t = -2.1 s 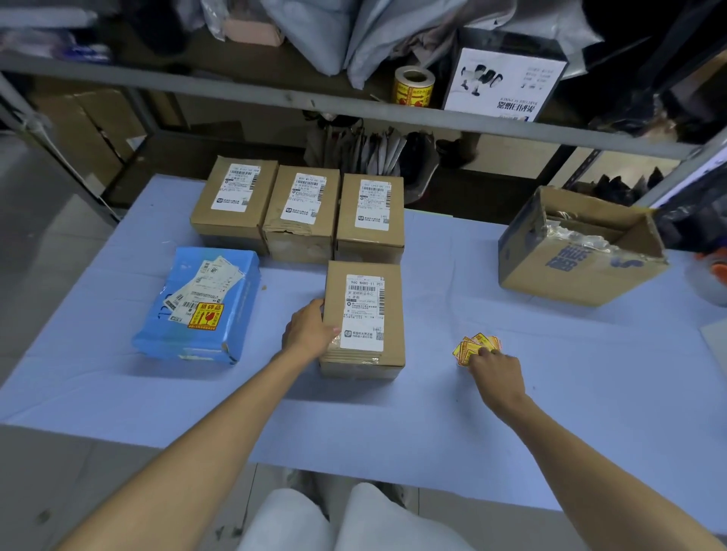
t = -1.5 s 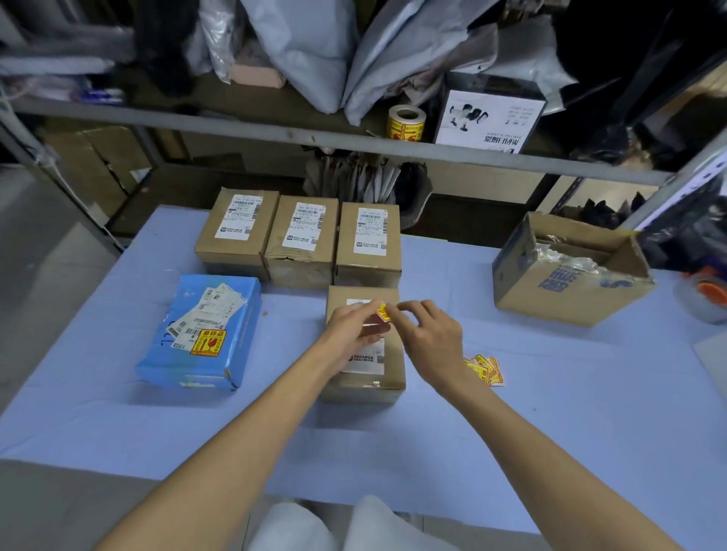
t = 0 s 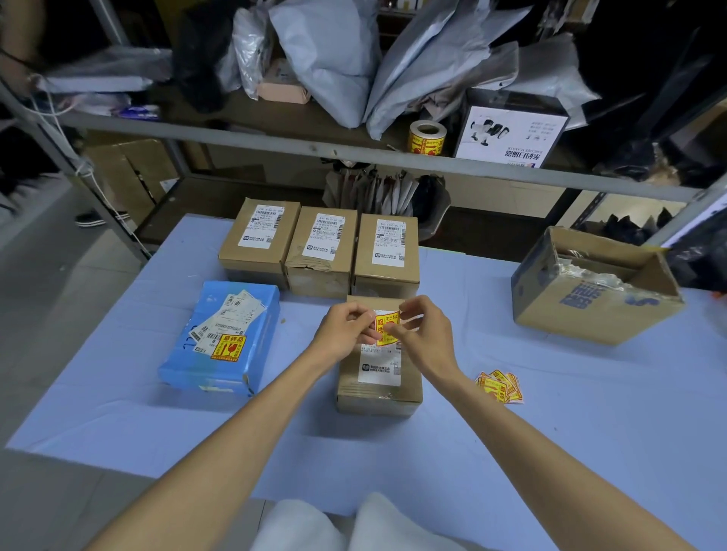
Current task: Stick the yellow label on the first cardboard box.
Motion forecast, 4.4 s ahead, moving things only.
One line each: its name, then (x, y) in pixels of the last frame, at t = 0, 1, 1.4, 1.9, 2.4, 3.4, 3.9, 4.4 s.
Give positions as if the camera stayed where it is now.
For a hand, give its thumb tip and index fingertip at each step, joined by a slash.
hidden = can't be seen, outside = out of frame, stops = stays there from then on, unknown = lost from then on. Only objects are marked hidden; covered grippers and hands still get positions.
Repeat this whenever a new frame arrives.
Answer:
yellow fragile label: (386, 328) (385, 323) (384, 319) (391, 316) (389, 309) (396, 325) stops
white label backing paper: hidden hidden hidden hidden hidden (364, 336) (371, 337) (373, 321)
left hand: (371, 313)/(376, 318) (374, 309)/(381, 317) (366, 314)/(362, 310) (384, 318)/(382, 315) (380, 314)/(381, 316) (376, 328)/(372, 314) (374, 324)/(380, 323) (376, 319)/(377, 336)
right hand: (385, 323)/(399, 310) (397, 318)/(389, 324) (407, 321)/(400, 326) (409, 313)/(403, 321) (409, 303)/(407, 305) (400, 321)/(404, 321) (403, 325)/(405, 327) (403, 328)/(408, 329)

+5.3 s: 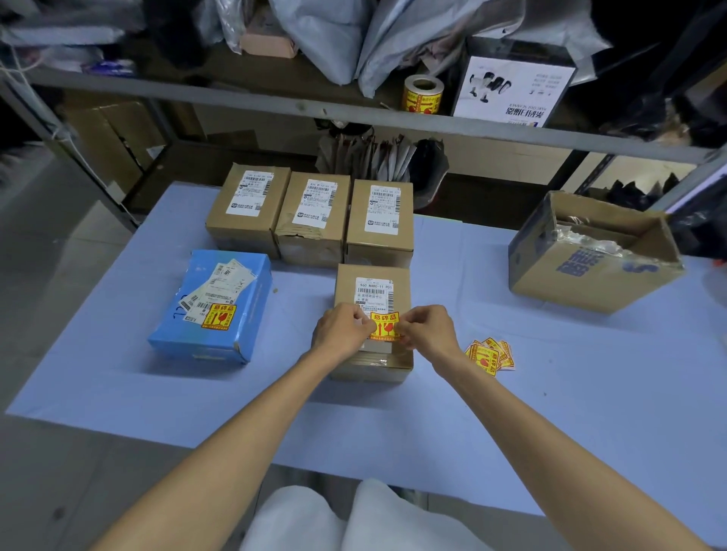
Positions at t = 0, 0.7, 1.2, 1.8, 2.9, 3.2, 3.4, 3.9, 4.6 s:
white label backing paper: hidden hidden hidden hidden (380, 259) (399, 257) (388, 256) stops
left hand: (371, 321)/(366, 325) (368, 328)/(364, 332) (372, 334)/(357, 328) (379, 338)/(376, 319) (388, 256)/(381, 256) (400, 254)/(401, 257) (393, 257)/(388, 250) (392, 260)/(396, 255) (394, 251)/(395, 248)
right hand: (398, 325)/(399, 329) (395, 332)/(405, 323) (393, 331)/(411, 328) (393, 331)/(393, 321) (385, 266)/(383, 262) (398, 254)/(399, 253) (388, 258)/(389, 249) (397, 254)/(397, 253) (396, 259)/(389, 246)

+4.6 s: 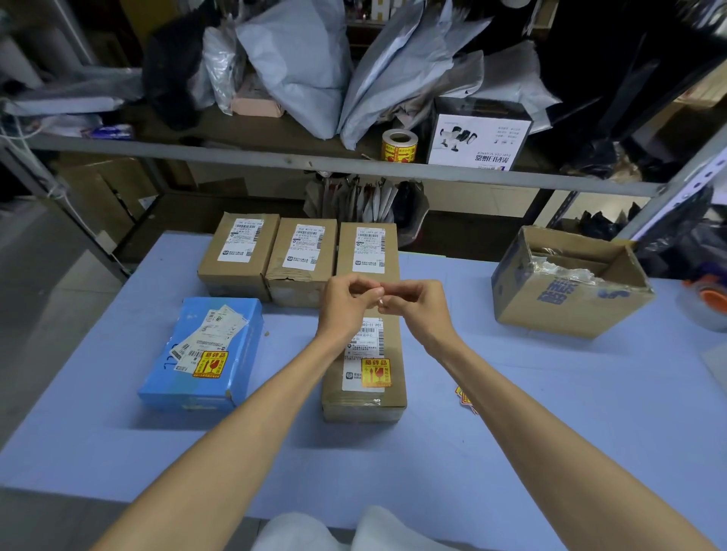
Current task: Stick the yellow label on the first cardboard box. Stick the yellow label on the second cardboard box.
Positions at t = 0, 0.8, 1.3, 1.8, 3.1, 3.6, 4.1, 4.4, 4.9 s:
cardboard box with shipping label: (365, 362) (365, 362) (365, 362) (365, 362) (253, 343) (234, 340) stops
cardboard box with shipping label: (368, 255) (368, 255) (368, 255) (368, 255) (368, 255) (368, 255) (368, 255) (368, 260) (380, 302)
yellow fragile label: (376, 371) (376, 371) (376, 371) (376, 371) (250, 353) (245, 352) (240, 351) stops
white label backing paper: (381, 298) (423, 287) (579, 234) hidden hidden hidden hidden hidden hidden
left hand: (381, 291)/(382, 288) (424, 288)/(421, 285) (495, 245)/(499, 232) (474, 249)/(473, 239) (238, 335)/(223, 305) (275, 314)/(278, 287) (343, 271)/(348, 257) (354, 269)/(348, 253) (354, 307)/(349, 284)
right hand: (384, 299)/(376, 287) (427, 281)/(423, 283) (582, 240)/(575, 224) (547, 237)/(537, 235) (263, 344)/(279, 327) (297, 317)/(315, 303) (390, 272)/(398, 270) (378, 269)/(400, 254) (395, 319)/(413, 288)

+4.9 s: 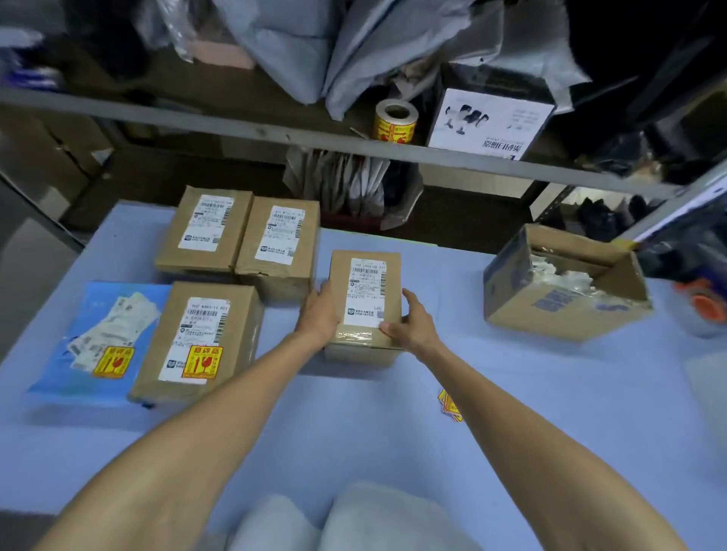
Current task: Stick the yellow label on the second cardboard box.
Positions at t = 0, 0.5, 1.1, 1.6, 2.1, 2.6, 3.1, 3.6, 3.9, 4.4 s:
cardboard box with shipping label: (365, 304) (365, 365) (365, 374) stops
yellow fragile label: hidden hidden hidden hidden hidden hidden (408, 360) (373, 359) (368, 366) (368, 370)
left hand: (336, 312)/(331, 283) (339, 375)/(328, 346) (336, 380)/(331, 352) (332, 382)/(327, 354) (341, 388)/(331, 352) (345, 386)/(336, 351) (396, 359)/(397, 367) (360, 361)/(359, 355) (341, 346)/(349, 350) (343, 351)/(349, 355)
right hand: (380, 327)/(401, 291) (382, 403)/(403, 340) (386, 399)/(403, 352) (383, 402)/(403, 353) (460, 415)/(465, 402) (488, 460)/(477, 438) (435, 382)/(420, 356) (378, 353)/(384, 331) (371, 356)/(374, 343) (370, 361)/(374, 344)

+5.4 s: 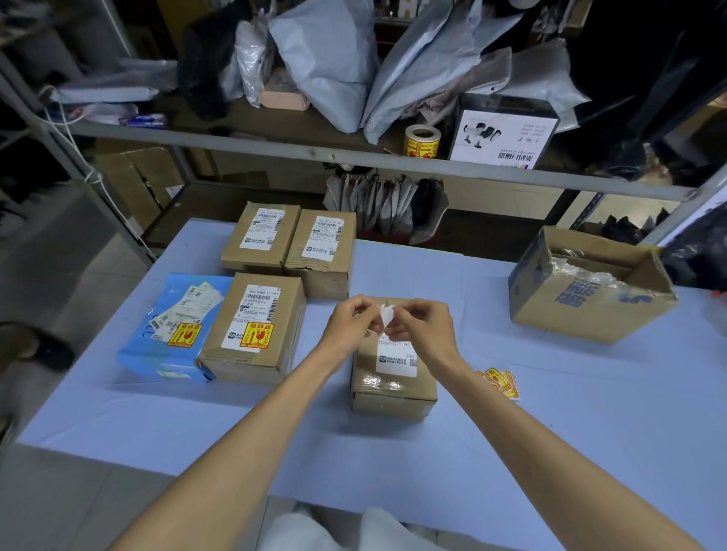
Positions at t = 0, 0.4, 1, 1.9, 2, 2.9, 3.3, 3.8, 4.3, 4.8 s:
yellow fragile label: (389, 315) (389, 308) (389, 320) (395, 317) (396, 320) (398, 332) (397, 340) (397, 345) (399, 350) (401, 355)
white label backing paper: hidden (382, 314) (374, 316) (363, 319) (350, 314) hidden hidden hidden hidden hidden
left hand: (376, 308)/(382, 313) (378, 304)/(372, 309) (384, 309)/(385, 305) (361, 302)/(365, 319) (364, 314)/(362, 318) (390, 326)/(386, 329) (387, 330)/(380, 333) (386, 340)/(376, 343) (386, 344)/(372, 342) (387, 351)/(376, 357)
right hand: (401, 316)/(390, 315) (399, 314)/(390, 311) (389, 317)/(387, 307) (403, 309)/(405, 305) (404, 312)/(405, 307) (416, 338)/(420, 326) (416, 345)/(414, 339) (415, 342)/(413, 346) (417, 349)/(415, 350) (410, 357)/(415, 356)

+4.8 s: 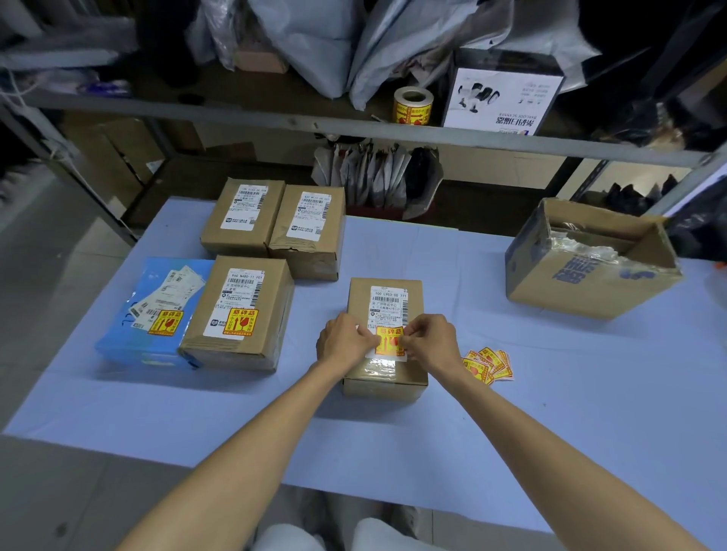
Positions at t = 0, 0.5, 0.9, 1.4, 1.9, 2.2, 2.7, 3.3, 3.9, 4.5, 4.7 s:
white label backing paper: hidden (365, 335) (352, 330) (393, 258) (398, 251) (397, 255) (397, 259) (391, 253) (423, 252) (554, 220) hidden
left hand: (375, 336)/(365, 341) (387, 344)/(383, 326) (370, 327)/(370, 332) (390, 268)/(386, 259) (399, 239)/(395, 240) (397, 233)/(400, 240) (401, 253)/(400, 252) (392, 244)/(400, 257) (428, 251)/(423, 247) (519, 232)/(521, 219) (530, 210)/(531, 198)
right hand: (400, 341)/(404, 340) (398, 342)/(399, 343) (397, 338)/(391, 329) (389, 259)/(391, 250) (400, 246)/(397, 244) (399, 245)/(394, 244) (393, 259)/(392, 255) (390, 251)/(392, 255) (424, 250)/(424, 250) (554, 219)/(556, 216) (586, 207)/(585, 203)

